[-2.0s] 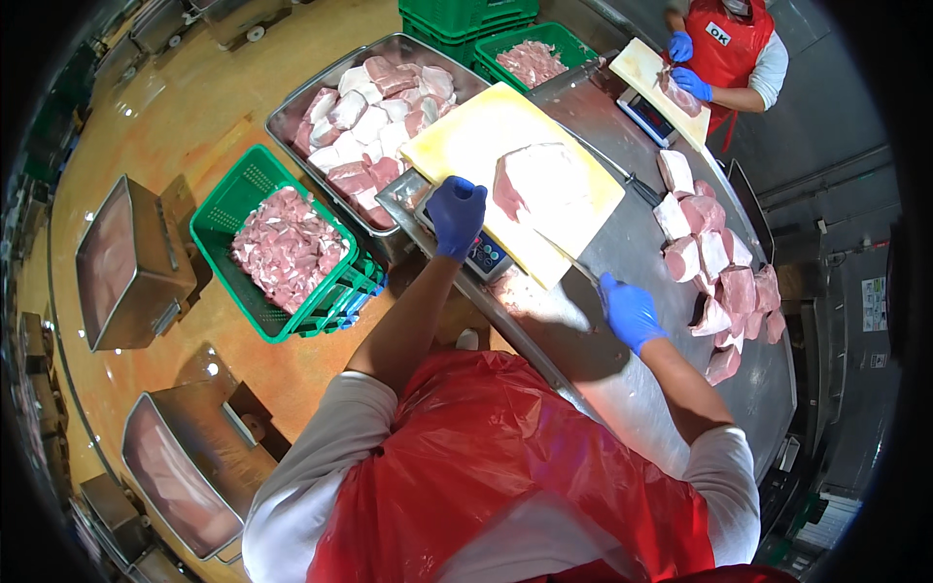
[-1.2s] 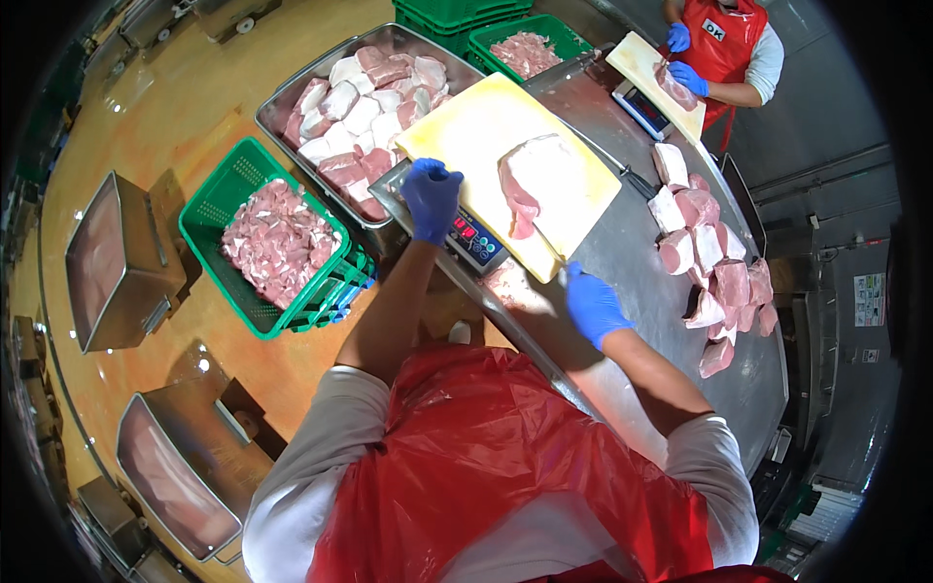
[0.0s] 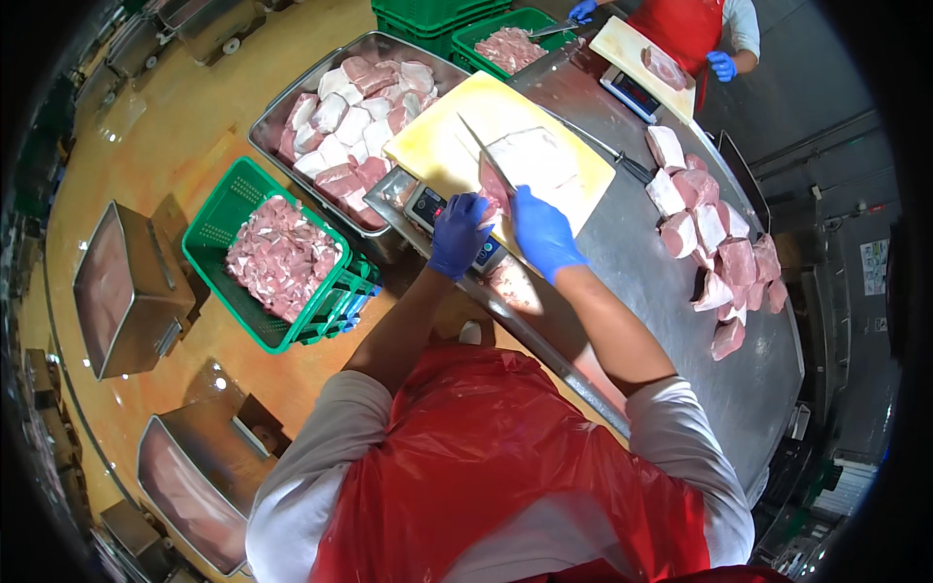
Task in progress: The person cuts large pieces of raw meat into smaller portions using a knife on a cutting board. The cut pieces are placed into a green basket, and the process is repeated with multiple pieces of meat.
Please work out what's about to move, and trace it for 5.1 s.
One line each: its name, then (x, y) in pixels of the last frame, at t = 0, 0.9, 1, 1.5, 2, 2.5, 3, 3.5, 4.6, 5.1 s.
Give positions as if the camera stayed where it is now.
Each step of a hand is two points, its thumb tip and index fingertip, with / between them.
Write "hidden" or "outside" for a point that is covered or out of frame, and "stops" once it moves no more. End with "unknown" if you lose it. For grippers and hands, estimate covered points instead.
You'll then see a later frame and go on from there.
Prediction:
knife with black handle: (499, 171) (603, 153) (593, 153) (593, 247) (479, 180) (572, 242) (545, 250) (623, 223) (563, 260) (571, 210)
pork chunk with white fat cap: (531, 165) (531, 165) (538, 165) (511, 167) (511, 167) (511, 167) (511, 167) (513, 175) (533, 178) (533, 178)
left hand: (494, 219)/(488, 204) (448, 178)/(428, 158) (511, 180)/(492, 158) (480, 163)/(477, 139) (481, 201)/(477, 194) (451, 206)/(442, 201) (416, 199)/(407, 197) (519, 169)/(472, 132) (485, 192)/(477, 197) (386, 198)/(381, 197)
right hand: (527, 211)/(532, 206) (596, 164)/(589, 173) (583, 148)/(574, 158) (580, 258)/(574, 266) (503, 213)/(507, 208) (590, 274)/(592, 264) (565, 271)/(566, 263) (615, 243)/(612, 249) (582, 286)/(585, 280) (561, 217)/(560, 221)

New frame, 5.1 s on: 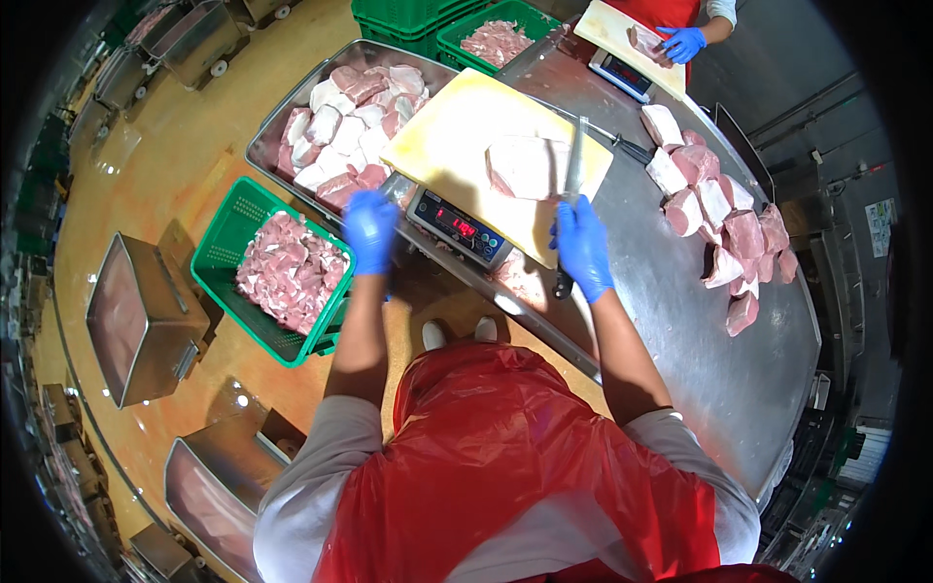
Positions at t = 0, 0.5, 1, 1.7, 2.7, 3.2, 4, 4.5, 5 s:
knife with black handle: (570, 197) (579, 134) (553, 238) (541, 148) (599, 193) (527, 171) (519, 174) (625, 256) (554, 177)
left hand: (384, 204)/(378, 204) (488, 163)/(488, 149) (464, 164)/(462, 170) (501, 172)/(480, 163) (422, 177)/(415, 158) (501, 190)/(495, 177) (495, 186)/(486, 187) (347, 239)/(340, 242) (533, 134)/(524, 111)
right hand: (561, 205)/(561, 209) (568, 148)/(568, 152) (564, 262)/(569, 257) (531, 178)/(545, 174) (590, 201)/(587, 209) (535, 191)/(544, 194) (536, 203)/(541, 198) (630, 265)/(632, 265) (550, 175)/(540, 177)

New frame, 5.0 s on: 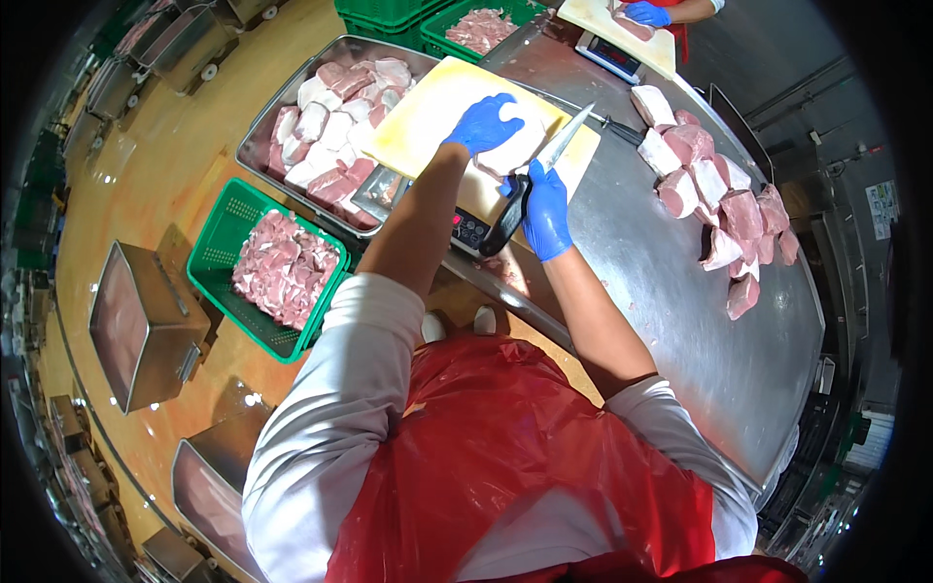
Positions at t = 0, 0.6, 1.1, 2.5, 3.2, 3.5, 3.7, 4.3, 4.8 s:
knife with black handle: (542, 165) (530, 162) (515, 148) (598, 237) (586, 179) (561, 139) (532, 120) (544, 148) (529, 183)
pork chunk with white fat cap: (510, 141) (509, 141) (517, 154) (517, 154) (517, 154) (515, 150) (487, 156) (497, 143) (495, 151)
left hand: (522, 122)/(512, 99) (488, 133)/(491, 125) (471, 179)/(472, 170) (333, 207)/(328, 211) (469, 129)/(468, 120) (502, 155)/(491, 140) (480, 174)/(470, 167) (490, 137)/(485, 109) (460, 152)/(464, 139)
right hand: (538, 162)/(527, 165) (525, 168)/(520, 180) (516, 178)/(527, 185) (609, 266)/(616, 265) (579, 178)/(569, 178) (553, 139)/(544, 143) (522, 118)/(516, 124) (540, 158)/(534, 163) (531, 210)/(538, 209)

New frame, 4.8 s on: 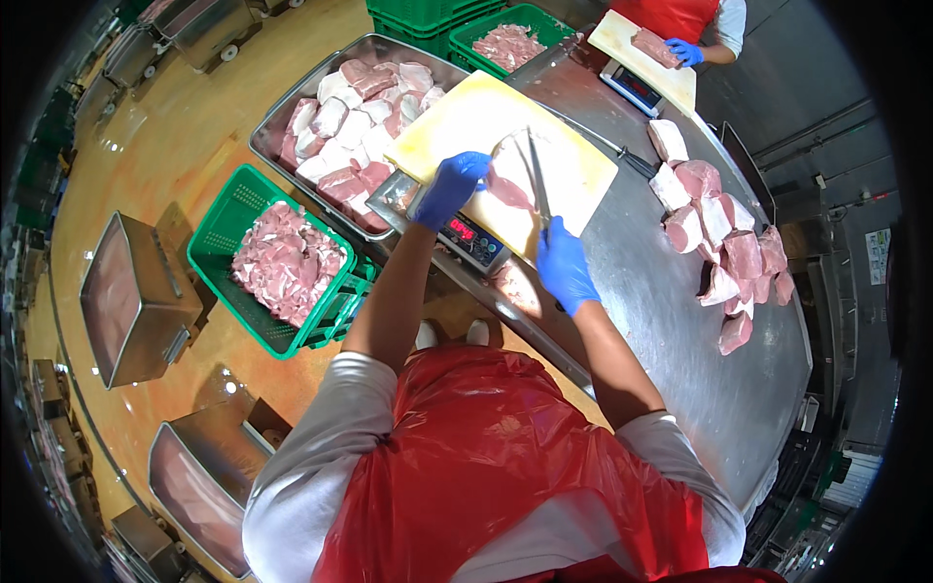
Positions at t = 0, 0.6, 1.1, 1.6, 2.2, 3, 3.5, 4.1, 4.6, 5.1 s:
knife with black handle: (542, 204) (554, 263) (482, 167) (618, 275) (595, 233) (625, 316) (669, 423) (672, 426) (675, 360) (626, 345)
pork chunk with pink edge: hidden hidden hidden hidden hidden hidden hidden (703, 246) (639, 252) (525, 178)
left hand: (477, 167)/(482, 153) (433, 190)/(433, 185) (479, 177)/(470, 182) (309, 242)/(304, 234) (467, 145)/(464, 135) (590, 179)/(594, 171) (720, 259)/(754, 255) (698, 254)/(709, 238) (633, 255)/(645, 242) (459, 147)/(473, 124)
right hand: (543, 231)/(549, 230) (568, 283)/(572, 274) (499, 196)/(505, 193) (626, 290)/(628, 288) (590, 232)/(580, 238) (613, 329)/(609, 319) (659, 428)/(653, 425) (662, 431)/(655, 428) (664, 367)/(656, 366) (614, 351)/(606, 354)

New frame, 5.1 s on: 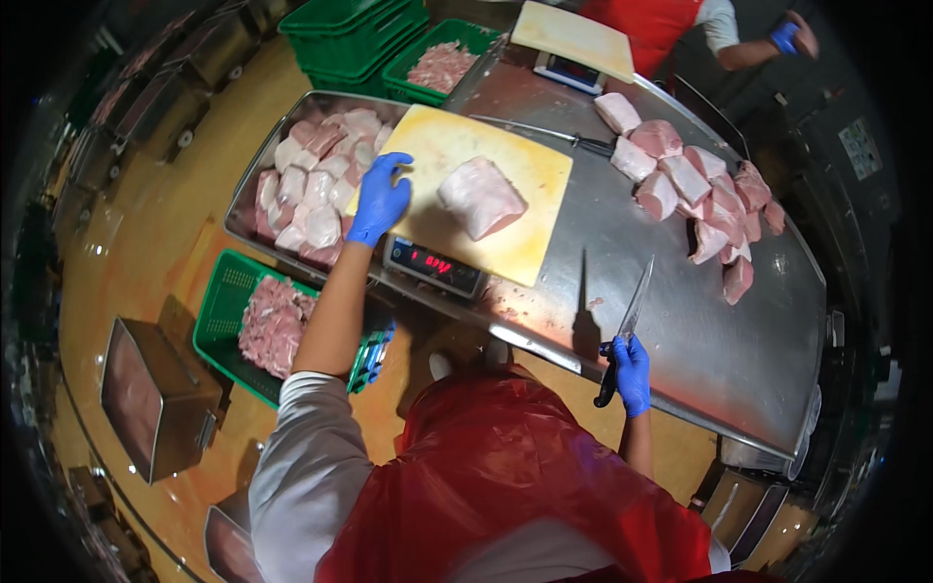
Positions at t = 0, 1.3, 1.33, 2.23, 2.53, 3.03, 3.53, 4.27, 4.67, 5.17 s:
knife with black handle: (627, 328) (612, 253) (609, 255) (473, 208) (465, 180) (449, 220) (519, 205) (568, 221) (574, 181) (553, 221)
pork chunk with pink edge: (483, 198) (479, 202) (480, 204) (461, 194) stops
left hand: (413, 187)/(419, 160) (492, 188)/(475, 134) (496, 194)/(479, 137) (449, 221)/(440, 216) (450, 214)/(443, 211) (447, 229)/(440, 232) (488, 240)/(483, 232) (448, 255)/(443, 249) (357, 248)/(347, 231) (382, 162)/(376, 148)
right hand: (616, 338)/(609, 342) (605, 262)/(599, 271) (603, 263)/(597, 273) (486, 232)/(498, 230) (475, 204)/(485, 210) (479, 234)/(478, 229) (535, 227)/(546, 226) (589, 224)/(583, 217) (570, 197)/(566, 204) (542, 227)/(538, 236)

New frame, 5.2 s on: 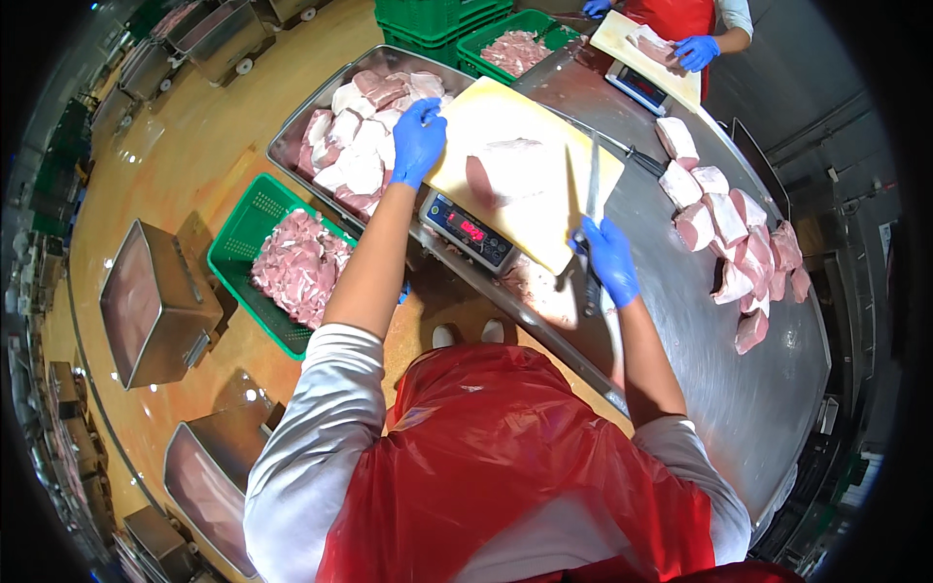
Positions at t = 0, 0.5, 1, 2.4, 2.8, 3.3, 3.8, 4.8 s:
knife with black handle: (590, 216) (561, 203) (527, 251) (647, 353) (665, 435) (681, 354) (646, 266) (480, 168)
thick pork loin chunk: (694, 226) (694, 226) (694, 226) (674, 199) (669, 228) (634, 212) (500, 153) (500, 153)
left hand: (437, 121)/(434, 107) (524, 193)/(539, 140) (528, 193)/(542, 148) (673, 200)/(666, 203) (673, 225)/(657, 219) (611, 214)/(612, 203) (392, 178)/(395, 176) (479, 191)/(472, 189)
right hand: (579, 218)/(572, 226) (550, 206)/(551, 214) (521, 250)/(523, 255) (638, 376)/(625, 375) (656, 435)/(645, 433) (673, 356)/(667, 358) (641, 268)/(633, 277) (504, 194)/(510, 192)

